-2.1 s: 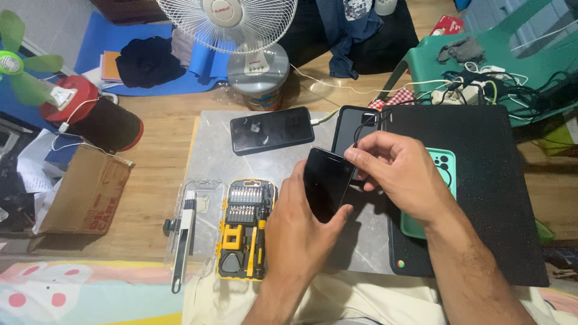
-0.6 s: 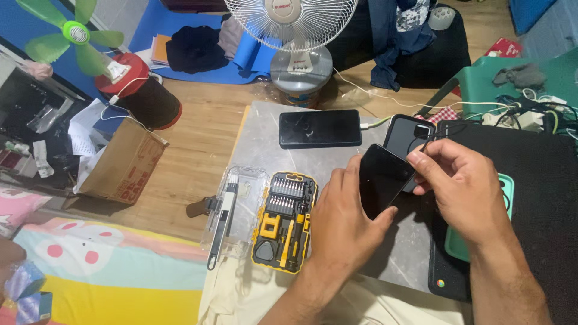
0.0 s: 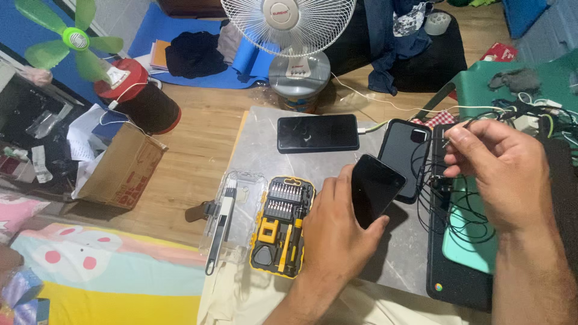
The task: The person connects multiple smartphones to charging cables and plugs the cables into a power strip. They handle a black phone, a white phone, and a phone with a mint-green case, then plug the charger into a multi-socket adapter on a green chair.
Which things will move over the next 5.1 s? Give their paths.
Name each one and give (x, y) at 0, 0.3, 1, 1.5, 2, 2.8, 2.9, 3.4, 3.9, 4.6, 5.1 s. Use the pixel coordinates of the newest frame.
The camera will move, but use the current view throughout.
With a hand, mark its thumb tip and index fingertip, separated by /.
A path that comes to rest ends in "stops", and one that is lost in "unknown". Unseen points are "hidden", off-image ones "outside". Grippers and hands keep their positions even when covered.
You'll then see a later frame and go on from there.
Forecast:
black smartphone: (374, 191) (369, 191) (362, 194) (374, 198) (370, 193) (373, 194) (375, 194) (382, 191) (393, 190) (411, 192) (412, 204)
mint-green phone case: (470, 226) (470, 226) (470, 226) (470, 226) (470, 226) (470, 226) (470, 226) (470, 226) (491, 221) (452, 205) (437, 207)
black wired earphones: (452, 194) (450, 197) (468, 198) (458, 206) (420, 183) (377, 157) stops
left hand: (386, 223)/(350, 164) (381, 222)/(348, 163) (385, 225)/(344, 165) (399, 227)/(358, 169) (395, 222)/(351, 161) (401, 225)/(356, 163) (402, 224)/(357, 163) (409, 220)/(365, 157) (422, 222)/(373, 156) (441, 224)/(387, 157) (432, 236)/(381, 170)
right hand: (455, 133)/(449, 142) (448, 137)/(442, 143) (388, 193)/(392, 209) (479, 220)/(513, 193) (447, 198)/(448, 185) (407, 217)/(421, 185) (434, 203)/(457, 179) (500, 214)/(525, 198) (511, 212)/(523, 204) (441, 205)/(443, 194) (435, 212)/(434, 200)

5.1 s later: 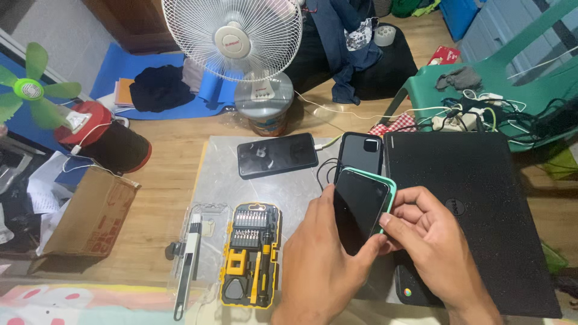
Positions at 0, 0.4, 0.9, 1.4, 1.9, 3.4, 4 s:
black smartphone: (359, 214) (364, 219) (358, 225) (373, 218) (375, 217) (355, 199) (355, 203)
mint-green phone case: (372, 217) (375, 224) (387, 230) (408, 220) (412, 217) (369, 200) (372, 202)
left hand: (381, 242)/(328, 185) (390, 243)/(332, 186) (354, 211)/(349, 188) (335, 191)/(364, 185) (327, 169)/(382, 162) (315, 163)/(335, 142) (316, 165)/(343, 150)
right hand: (386, 217)/(385, 205) (384, 214)/(394, 181) (393, 212)/(387, 197) (397, 207)/(390, 188) (396, 205)/(393, 180) (364, 256)/(382, 205) (382, 247)/(379, 216)

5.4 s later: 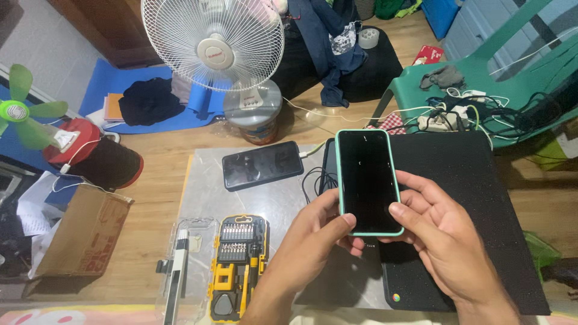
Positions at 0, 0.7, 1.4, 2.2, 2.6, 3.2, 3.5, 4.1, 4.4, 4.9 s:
black smartphone: (368, 182) (397, 214) (379, 212) (353, 194) (380, 203) (392, 198) (404, 200) (408, 202) (412, 204) (411, 206)
mint-green phone case: (368, 183) (396, 214) (378, 212) (352, 194) (379, 202) (391, 198) (402, 200) (407, 202) (411, 204) (411, 206)
left hand: (353, 216)/(365, 201) (380, 256)/(383, 226) (361, 252)/(364, 225) (335, 235)/(335, 204) (365, 243)/(365, 216) (376, 234)/(374, 208) (393, 237)/(376, 204) (402, 239)/(373, 197) (410, 238)/(372, 198) (407, 248)/(374, 203)
right hand: (399, 208)/(388, 177) (389, 190)/(394, 169) (427, 197)/(420, 182) (433, 194)/(421, 184) (404, 212)/(396, 195) (413, 210)/(411, 193) (422, 211)/(418, 196) (422, 208)/(424, 195) (428, 211)/(432, 195) (425, 211)/(435, 190)

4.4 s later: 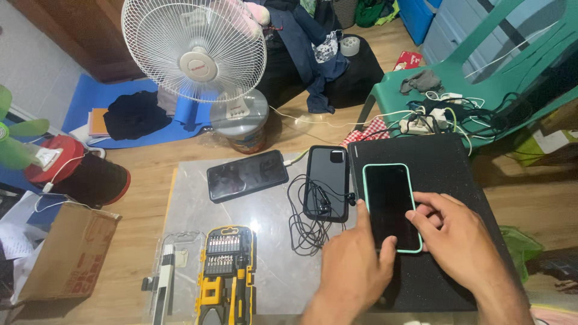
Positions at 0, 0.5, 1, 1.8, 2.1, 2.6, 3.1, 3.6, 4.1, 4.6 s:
black smartphone: (391, 208) (390, 210) (379, 211) stops
black wired earphones: (312, 214) (312, 214) (312, 214) (311, 206) (306, 212) (303, 238) (312, 250) (304, 253) (304, 258) (309, 254)
left hand: (392, 242)/(355, 204) (390, 252)/(356, 209) (343, 203)/(312, 167) (326, 232)/(305, 204) (304, 226)/(294, 211) (293, 259)/(283, 253) (297, 289)/(306, 273) (284, 283)/(288, 271) (301, 286)/(295, 260) (319, 277)/(301, 230)
right hand: (408, 214)/(413, 198) (406, 214)/(414, 193) (382, 204)/(394, 179) (357, 210)/(365, 183) (354, 211)/(363, 185) (350, 226)/(356, 209) (327, 257)/(314, 227) (317, 255)/(317, 243) (319, 253)/(323, 238) (330, 262)/(328, 234)

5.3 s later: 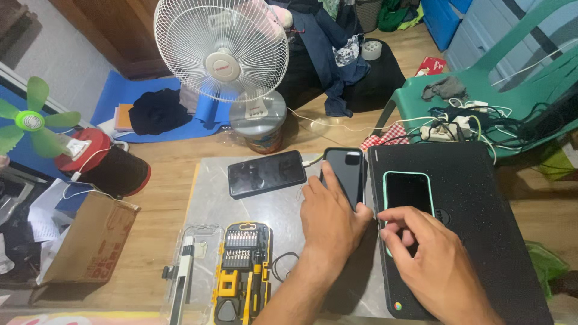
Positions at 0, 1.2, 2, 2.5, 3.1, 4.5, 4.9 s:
black wired earphones: (285, 265) (285, 265) (340, 243) (333, 245) (324, 249) (307, 236) (301, 239)
black phone case: (344, 181) (434, 214) (429, 212) stops
left hand: (362, 207)/(319, 164) (411, 240)/(386, 192) (335, 250)/(325, 242) (321, 238)/(318, 242) (309, 226)/(308, 227) (382, 191)/(334, 147) (371, 219)/(334, 159)
right hand: (379, 231)/(383, 216) (453, 209)/(458, 194) (370, 247)/(367, 229) (361, 243)/(362, 233) (358, 248)/(350, 233) (370, 251)/(372, 237) (370, 250)/(372, 238)

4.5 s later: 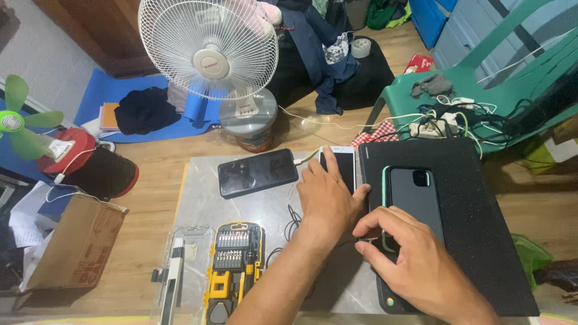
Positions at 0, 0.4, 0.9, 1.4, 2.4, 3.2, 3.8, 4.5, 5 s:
black wired earphones: (294, 237) (288, 240) (287, 244) (323, 247) (338, 237) (330, 266) (334, 269) (332, 256) (329, 262)
white smartphone: (340, 178) (337, 181) (339, 181) (329, 184) (291, 220) (299, 196) (306, 192) (308, 167) (276, 158)
left hand: (369, 190)/(321, 146) (358, 218)/(321, 159) (353, 215)/(318, 164) (338, 211)/(304, 160) (298, 255)/(275, 189) (324, 215)/(285, 175) (274, 177)/(300, 160) (270, 158)/(305, 143) (244, 161)/(266, 140)
right hand: (356, 250)/(359, 236) (357, 249)/(359, 237) (359, 248)/(361, 234) (369, 232)/(367, 217) (342, 190)/(339, 180) (337, 209)/(334, 198) (341, 200)/(339, 191) (355, 184)/(356, 172) (328, 192)/(354, 177)

